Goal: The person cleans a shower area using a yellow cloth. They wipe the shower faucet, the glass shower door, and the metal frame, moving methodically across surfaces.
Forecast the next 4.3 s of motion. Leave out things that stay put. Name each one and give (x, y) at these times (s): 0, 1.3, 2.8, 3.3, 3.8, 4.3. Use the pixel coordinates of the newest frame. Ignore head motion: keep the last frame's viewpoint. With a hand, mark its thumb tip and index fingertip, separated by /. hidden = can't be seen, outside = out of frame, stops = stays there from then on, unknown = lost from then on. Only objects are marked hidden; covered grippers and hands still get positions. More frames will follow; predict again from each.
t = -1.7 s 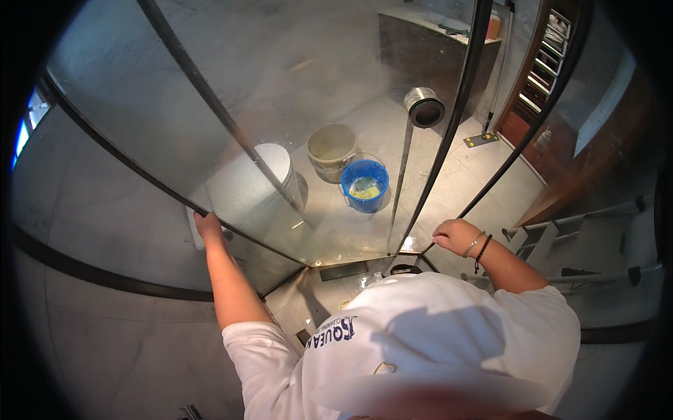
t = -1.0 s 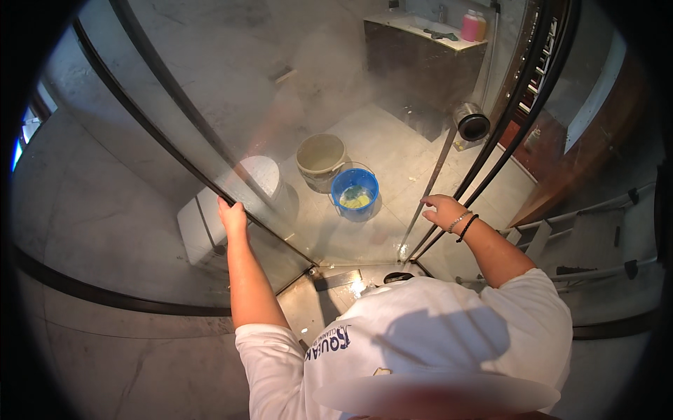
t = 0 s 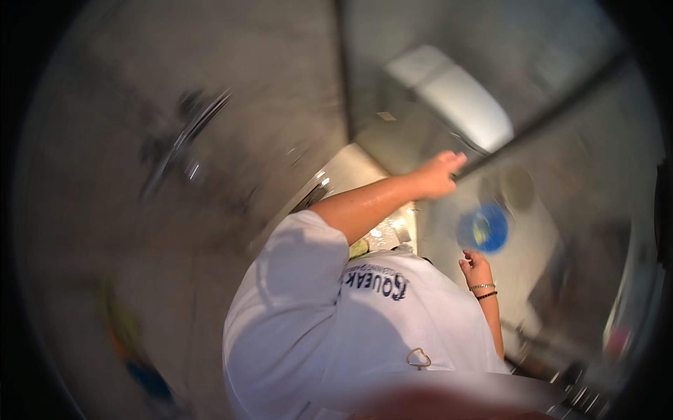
yellow cloth: (118, 310) (109, 353) (382, 137) outside (361, 59) outside
orange scraper: (119, 348) (102, 387) (117, 361) hidden hidden hidden
small metal blade: (466, 258) hidden hidden (441, 193) (444, 200) (443, 186)
left hand: (447, 184)/(458, 155) (125, 383)/(113, 378) (366, 116)/(380, 119) unknown
right hand: (461, 262)/(465, 251) (111, 324)/(96, 324) (400, 155)/(405, 137) (431, 197)/(437, 186) (436, 203)/(440, 192) (437, 191)/(440, 180)

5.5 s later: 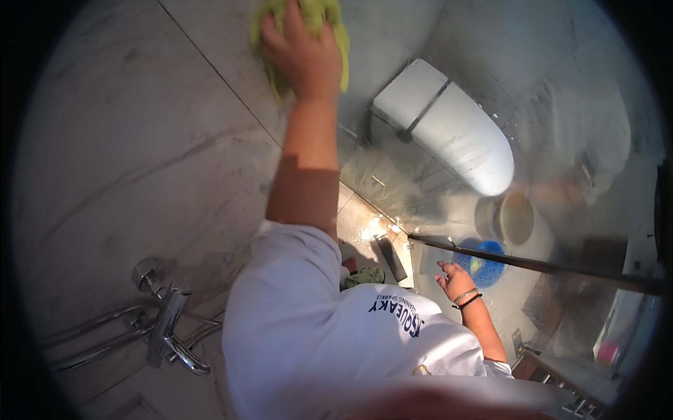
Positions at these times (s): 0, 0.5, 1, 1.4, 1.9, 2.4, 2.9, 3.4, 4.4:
yellow cloth: (300, 40) (342, 148) (333, 27) (360, 161) (449, 42) (400, 178) (561, 98) (418, 200) (428, 210)
small metal blade: (444, 272) (445, 276) (445, 275) (443, 280) (444, 277) (446, 294) (452, 294) (442, 298) (438, 301)
left hand: (326, 26)/(294, 8) (336, 136)/(326, 127) outside (343, 144)/(349, 140) unknown
right hand: (438, 277)/(440, 264) (438, 281)/(441, 269) (439, 280)/(441, 267) (436, 286)/(438, 274) (438, 283)/(440, 269) (440, 299)/(442, 288) (449, 298)/(451, 285) (438, 304)/(439, 292) (435, 307)/(436, 297)

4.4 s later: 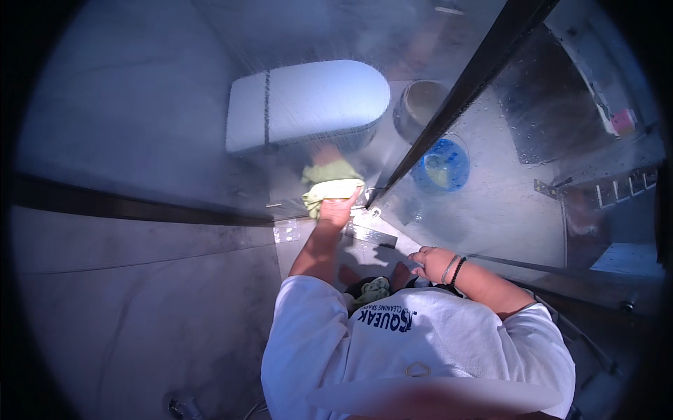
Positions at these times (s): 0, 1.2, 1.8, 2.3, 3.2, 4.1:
yellow cloth: (332, 193) (349, 189) outside (374, 187) hidden hidden
small metal blade: (414, 262) (415, 259) (418, 248) (416, 260) (429, 260) (441, 273)
left hand: (350, 196)/(363, 185) (368, 200)/(375, 186) unknown
right hand: (414, 272)/(411, 259) (414, 270)/(412, 257) (419, 257)/(412, 242) (417, 271)/(413, 257) (426, 268)/(426, 252) (434, 279)/(439, 263)

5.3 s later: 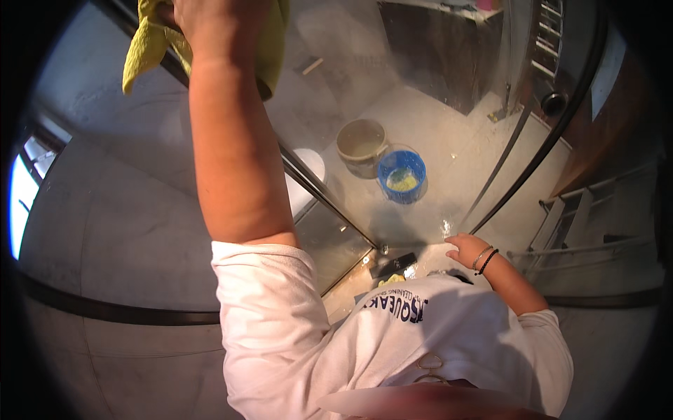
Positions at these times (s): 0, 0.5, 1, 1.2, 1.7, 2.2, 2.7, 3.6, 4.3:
yellow cloth: (205, 37) (381, 204) (395, 174) (402, 158) (409, 37) (469, 178) (502, 18) (569, 40) (507, 115)
small metal blade: (451, 246) (458, 252) (465, 245) (470, 254) (485, 253) (492, 258) (501, 248) (514, 236) (517, 243)
left hand: outside (396, 217)/(404, 210) unknown
right hand: (448, 255)/(447, 241) (455, 259)/(455, 247) (462, 252)/(464, 239) (467, 260)/(470, 249) (482, 259)/(484, 248) (488, 263)/(490, 253) (498, 254)/(500, 244) (513, 242)/(513, 232) (516, 249)/(516, 239)

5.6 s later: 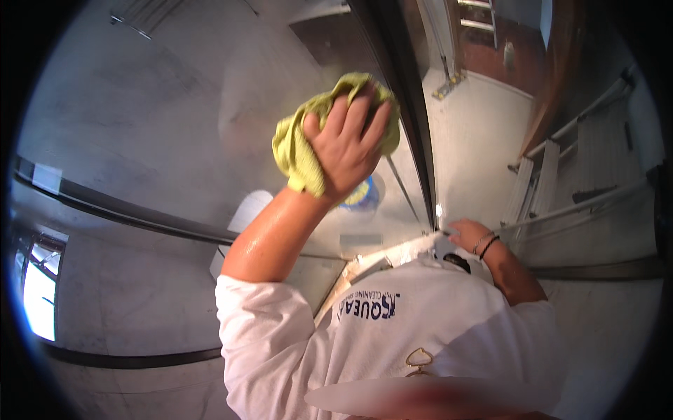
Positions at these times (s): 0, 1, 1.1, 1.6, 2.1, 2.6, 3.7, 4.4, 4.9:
yellow cloth: (331, 128) (374, 138) (380, 153) (412, 229) (386, 240) (350, 278) (276, 246) (318, 264) (234, 313)
small metal blade: (450, 232) (465, 246) (461, 244) (439, 239) (393, 247) (346, 255) (371, 244) (367, 250) (358, 254)
left hand: (372, 145)/(387, 110) (397, 151)/(403, 122) (408, 160)/(418, 134) (407, 222)/(411, 213) (366, 240)/(369, 230) (331, 275)/(338, 262) (283, 238)/(260, 243) (314, 263)/(303, 263) (226, 270)/(212, 271)
right hand: (449, 238)/(449, 225) (463, 256)/(463, 243) (459, 251)/(459, 240) (434, 252)/(435, 231) (394, 225)/(392, 219) (346, 260)/(339, 253) (372, 252)/(367, 247) (368, 255)/(363, 250) (361, 259)/(354, 256)

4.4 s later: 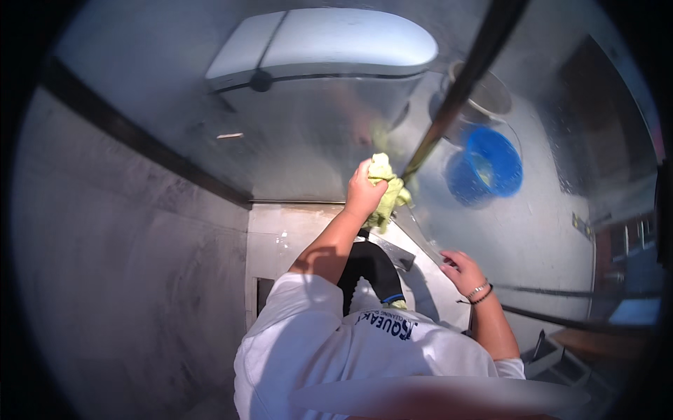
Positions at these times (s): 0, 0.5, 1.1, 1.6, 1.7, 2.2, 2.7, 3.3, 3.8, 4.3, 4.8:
yellow cloth: (385, 189) (191, 76) (347, 156) (368, 88) (381, 49) (361, 146) (246, 39) (298, 151) (173, 69) (278, 163) (257, 145)
small metal blade: (448, 261) (439, 254) (442, 268) (449, 259) (441, 261) (439, 270) (447, 259) (446, 267) (439, 252) (433, 259) (428, 254)
left hand: (383, 180)/(371, 158) outside (361, 165)/(375, 146) unknown
right hand: (441, 268)/(442, 253) (433, 261)/(431, 246) (433, 274)/(436, 260) (439, 264)/(443, 250) (433, 267)/(435, 252) (430, 276)/(433, 263) (438, 266)/(441, 251) (435, 275)/(438, 260) (430, 260)/(432, 244) (425, 267)/(427, 252) (421, 263)/(423, 248)

